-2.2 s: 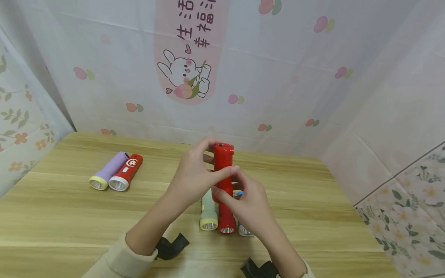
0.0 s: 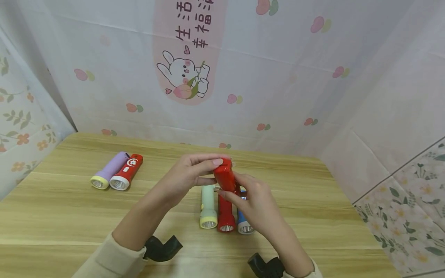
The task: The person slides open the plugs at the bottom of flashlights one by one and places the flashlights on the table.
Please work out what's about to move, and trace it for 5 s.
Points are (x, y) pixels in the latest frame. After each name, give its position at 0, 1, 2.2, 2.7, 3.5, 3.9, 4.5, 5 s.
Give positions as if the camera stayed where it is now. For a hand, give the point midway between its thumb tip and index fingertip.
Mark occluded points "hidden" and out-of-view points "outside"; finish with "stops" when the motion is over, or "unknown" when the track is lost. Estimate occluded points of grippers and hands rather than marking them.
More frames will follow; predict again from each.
right hand: (223, 187) (223, 192) (223, 184) (224, 185) (222, 190) (221, 192) (221, 195) (221, 196)

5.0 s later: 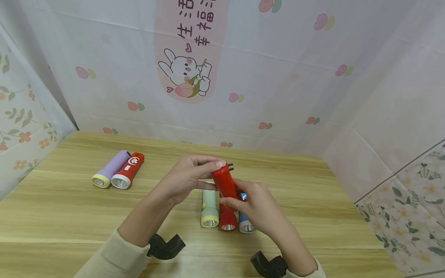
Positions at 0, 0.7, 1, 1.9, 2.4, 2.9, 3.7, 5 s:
plain red flashlight: (227, 184) (227, 183) (228, 183) (226, 185) (225, 185) (225, 185) (225, 182) (216, 184)
left hand: (226, 166) (229, 165) (229, 165) (227, 165) (227, 166) (227, 166) (227, 161) (218, 161)
right hand: (223, 195) (223, 195) (224, 193) (223, 195) (222, 197) (222, 197) (224, 192) (213, 192)

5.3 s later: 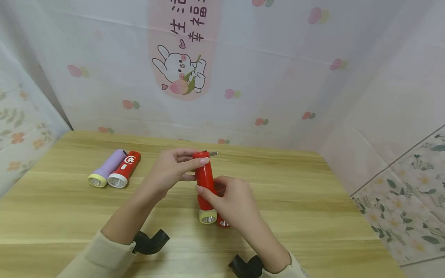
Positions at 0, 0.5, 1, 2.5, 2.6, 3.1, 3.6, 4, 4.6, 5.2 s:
plain red flashlight: (204, 181) (187, 186) (182, 193) (182, 201) stops
left hand: (206, 158) (194, 165) (191, 172) (193, 185) (193, 185) (192, 185) (190, 184) (177, 173) (148, 151) (134, 148)
right hand: (203, 189) (190, 199) (187, 202) (188, 203) (188, 203) (188, 201) (187, 200) (181, 199) (152, 190) (135, 182)

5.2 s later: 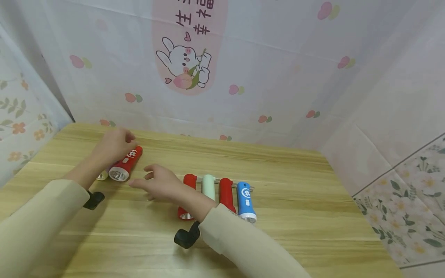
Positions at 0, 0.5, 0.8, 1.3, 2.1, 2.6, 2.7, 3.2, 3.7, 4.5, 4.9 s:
red flashlight with white rim and logo: (126, 163) (127, 162) (129, 163) (131, 165) (134, 168) (143, 165) (144, 165) (162, 163) (186, 160) (217, 158) (217, 161)
left hand: (136, 142) (139, 143) (137, 146) (143, 154) (146, 158) (148, 157) (151, 157) (171, 151) (190, 146) (221, 151) (221, 153)
right hand: (137, 176) (133, 172) (129, 173) (127, 171) (130, 176) (139, 176) (141, 176) (160, 172) (182, 167) (206, 170) (205, 175)

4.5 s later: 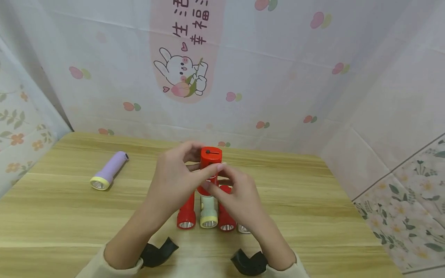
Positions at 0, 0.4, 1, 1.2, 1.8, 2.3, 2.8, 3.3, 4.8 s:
red flashlight with white rim and logo: (209, 172) (208, 177) (208, 180) (209, 180) (213, 181) (213, 181) (214, 182) stops
right hand: (204, 178) (202, 183) (203, 184) (204, 185) (209, 186) (210, 190) (212, 192) (212, 194) (213, 195)

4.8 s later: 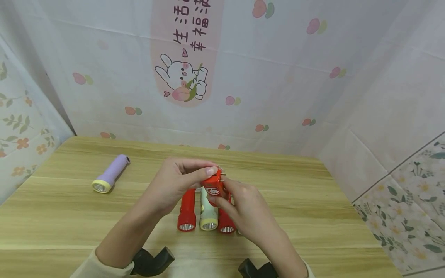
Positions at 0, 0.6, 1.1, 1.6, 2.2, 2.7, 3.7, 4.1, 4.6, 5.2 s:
red flashlight with white rim and logo: (214, 187) (215, 187) (214, 188) (214, 188) (214, 189) (213, 189) (212, 189) (211, 191) (206, 189) (195, 189)
left hand: (217, 170) (219, 171) (219, 172) (220, 172) (220, 173) (222, 174) (222, 172) (222, 177) (213, 173) (200, 164)
right hand: (213, 197) (214, 197) (214, 199) (214, 199) (215, 201) (216, 203) (215, 201) (210, 198) (203, 194) (193, 202)

